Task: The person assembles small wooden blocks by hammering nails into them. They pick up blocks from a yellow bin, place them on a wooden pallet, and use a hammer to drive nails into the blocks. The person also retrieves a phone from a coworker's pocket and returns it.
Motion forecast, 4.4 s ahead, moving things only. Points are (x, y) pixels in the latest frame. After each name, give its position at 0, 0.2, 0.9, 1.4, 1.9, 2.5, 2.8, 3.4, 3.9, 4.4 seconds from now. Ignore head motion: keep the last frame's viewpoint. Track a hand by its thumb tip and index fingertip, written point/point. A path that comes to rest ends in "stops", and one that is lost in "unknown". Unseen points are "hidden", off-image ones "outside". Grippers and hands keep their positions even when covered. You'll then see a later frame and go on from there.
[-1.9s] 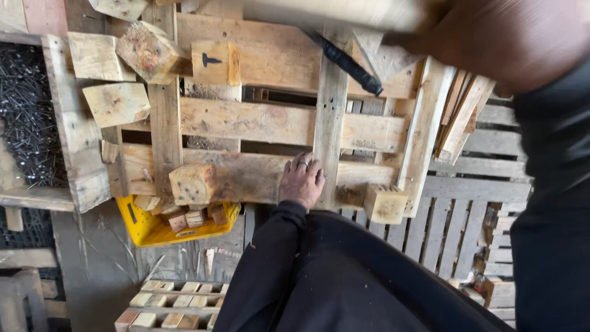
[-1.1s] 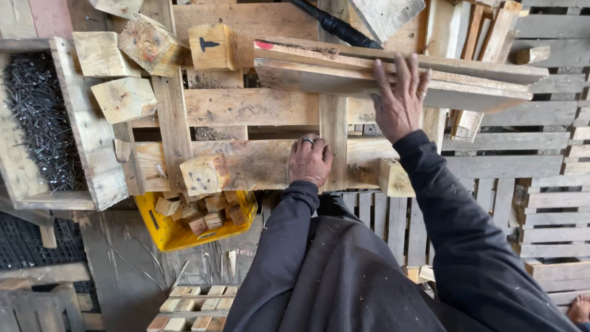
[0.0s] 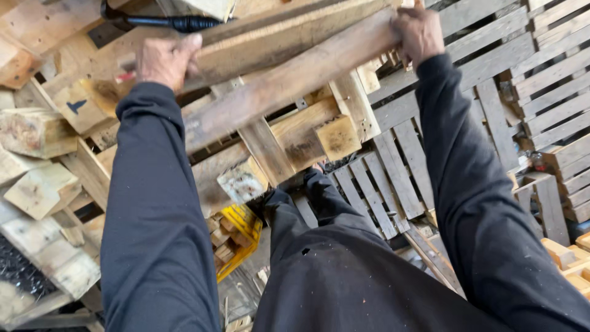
pale plank with cracked end: (290, 81) (283, 85) (247, 177) (235, 185) (227, 190) (231, 192) (235, 191) (251, 160) (265, 149) (265, 149)
pair of planks with red mark: (272, 39) (243, 7) stops
left hand: (222, 73)/(206, 53) (257, 127)/(235, 75) (248, 224)/(202, 180) (336, 170)/(316, 121) (328, 174)/(313, 125) (330, 172)/(318, 127) (333, 172)/(320, 123) (348, 158)/(323, 100) (141, 241)/(123, 244) (9, 270)/outside
right hand: (393, 21)/(390, 15) (401, 25)/(394, 22) (346, 139)/(349, 121) (343, 139)/(331, 115) (339, 156)/(325, 122) (344, 155)/(327, 122) (344, 145)/(329, 119) (355, 139)/(350, 99) (283, 195)/(276, 188) (40, 269)/(30, 270)

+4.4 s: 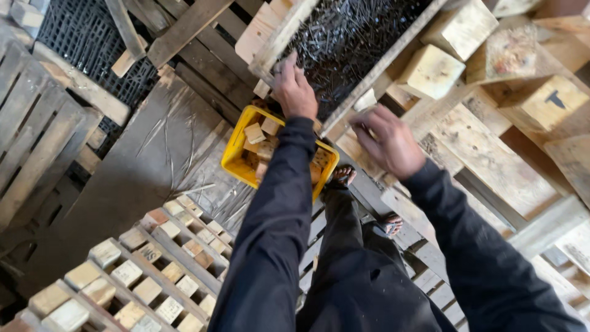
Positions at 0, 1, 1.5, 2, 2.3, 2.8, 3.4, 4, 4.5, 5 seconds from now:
handful of nails: hidden hidden (332, 62) (308, 84) (312, 83) (326, 77) (411, 150) (492, 229) (490, 251) (508, 241)
left hand: (297, 67)/(295, 54) (298, 67)/(295, 56) (324, 40)/(339, 59) (291, 54)/(310, 52) (298, 57)/(312, 62) (313, 51)/(332, 62) (405, 126)/(413, 117) (498, 223)/(502, 227) (499, 254)/(496, 257) (507, 226)/(513, 231)
right hand: (358, 134)/(355, 124) (333, 56)/(333, 49) (341, 47)/(334, 30) (328, 84)/(327, 73) (331, 67)/(336, 67) (328, 60)/(325, 55) (425, 146)/(420, 138) outside outside outside

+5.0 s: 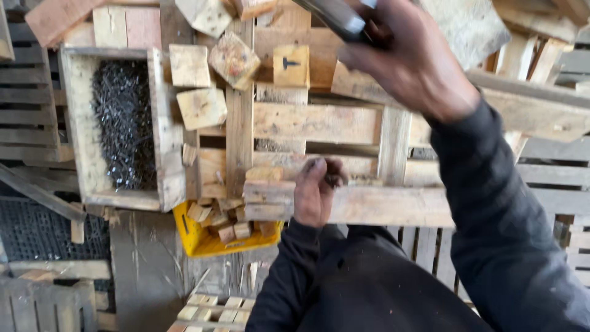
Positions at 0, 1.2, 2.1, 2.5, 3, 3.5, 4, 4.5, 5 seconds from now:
claw hammer with black handle: (341, 18) (460, 328) outside (471, 318) (472, 277) (529, 292) (536, 295) (532, 292) (506, 285)
pale plank with cracked end: (364, 205) (364, 205) (364, 205) (364, 205) (364, 205) (360, 213) (360, 214) (360, 215) (355, 213)
handful of nails: (330, 175) (390, 254) (434, 293) (435, 216) (438, 212) (450, 211) (439, 193) (440, 191) (436, 189)
left hand: (318, 165)/(329, 164) (387, 224)/(397, 222) (448, 298)/(444, 298) (448, 219)/(443, 214) (451, 211)/(453, 205) (459, 214)/(468, 206) (449, 190)/(447, 186) (448, 192)/(448, 183) (445, 190)/(442, 184)
right hand: (352, 71)/(357, 28) (414, 276)/(414, 273) outside/(457, 326) (410, 329)/(411, 328) (421, 296)/(426, 295) (460, 299)/(459, 301) (476, 297)/(470, 302) (482, 297)/(475, 298) (470, 296)/(467, 302)

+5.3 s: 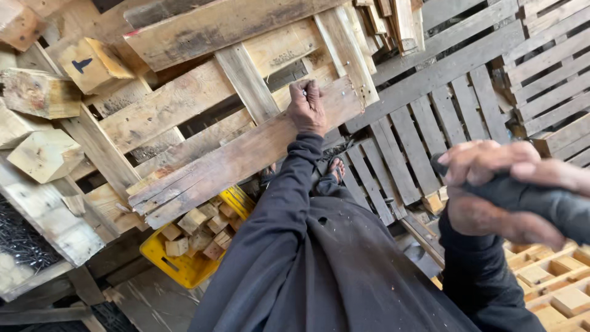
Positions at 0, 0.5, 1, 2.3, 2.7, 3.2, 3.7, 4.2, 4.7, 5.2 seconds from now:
claw hammer with black handle: (553, 205) (371, 131) (365, 137) (402, 145) (379, 130) (355, 81) (365, 59) (353, 82) (524, 195) (571, 224)
handful of nails: (305, 91) (301, 86) (296, 86) (311, 112) hidden hidden hidden hidden (298, 107) (297, 106)
left hand: (312, 83)/(310, 86) (309, 79)/(299, 77) (317, 79)/(312, 82) (324, 104)/(320, 99) (337, 131)/(316, 117) (328, 124)/(317, 112) (331, 123)/(318, 111) (318, 111)/(318, 111) (302, 108)/(295, 102) (292, 101)/(291, 89)
right hand: (490, 210)/(472, 163) (371, 167)/(378, 168) (367, 175)/(371, 176) (395, 190)/(391, 186) (385, 166)/(387, 166) (377, 99)/(385, 109) (389, 70)/(392, 85) (372, 99)/(386, 115) (437, 204)/(434, 183) (508, 236)/(460, 193)

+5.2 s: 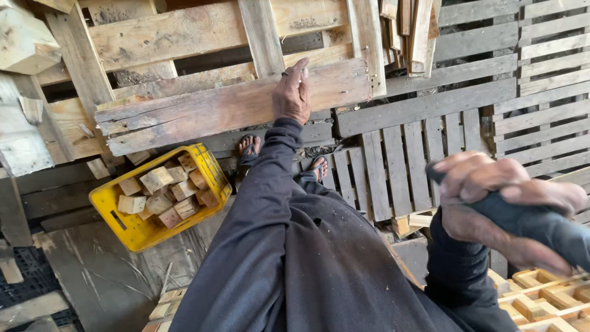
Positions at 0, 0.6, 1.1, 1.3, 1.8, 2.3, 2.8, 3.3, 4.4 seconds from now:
claw hammer with black handle: (549, 229) (566, 223) (540, 229) (372, 137) (354, 105) (284, 31) (311, 59) stops
pale plank with cracked end: (235, 107) (235, 107) (235, 107) (235, 107) (242, 99) (242, 99) (258, 108) stops
left hand: (300, 73)/(303, 60) (305, 78)/(302, 66) (308, 70)/(304, 68) (309, 72)/(305, 71) (254, 114)/(261, 116) (179, 121)/(184, 129) (147, 164)/(97, 109) (156, 152)/(104, 98) (246, 134)/(219, 83)
right hand: (485, 234)/(447, 187) (510, 189)/(489, 178) (472, 209)/(451, 176) (365, 167)/(365, 173) (345, 156)/(352, 158) (278, 50)/(294, 35) (287, 140)/(287, 131) (255, 121)/(263, 85) (251, 128)/(261, 93)

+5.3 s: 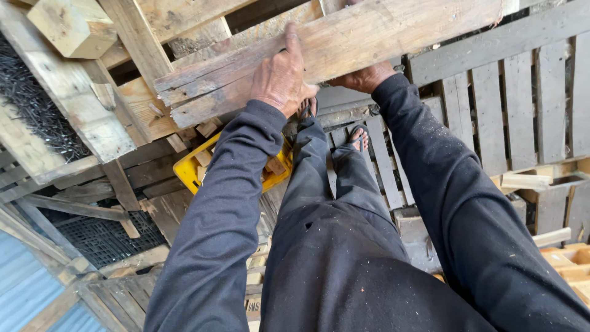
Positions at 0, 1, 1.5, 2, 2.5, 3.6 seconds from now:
claw hammer with black handle: hidden outside outside (392, 99) (389, 109) (414, 81)
pale plank with cracked end: (327, 48) (315, 51) (315, 51) (315, 51) (316, 47) (311, 41)
handful of nails: hidden (276, 74) (284, 67) (305, 54) (316, 59) (275, 8)
left hand: (310, 83)/(286, 24) (270, 54)/(280, 55) (290, 62)/(295, 63) (329, 46)/(323, 40) (334, 56)/(330, 47) (274, 2)/outside
right hand: (319, 81)/(318, 44) outside outside (386, 147)/(389, 147) (379, 152)/(389, 152) (407, 115)/(421, 112)

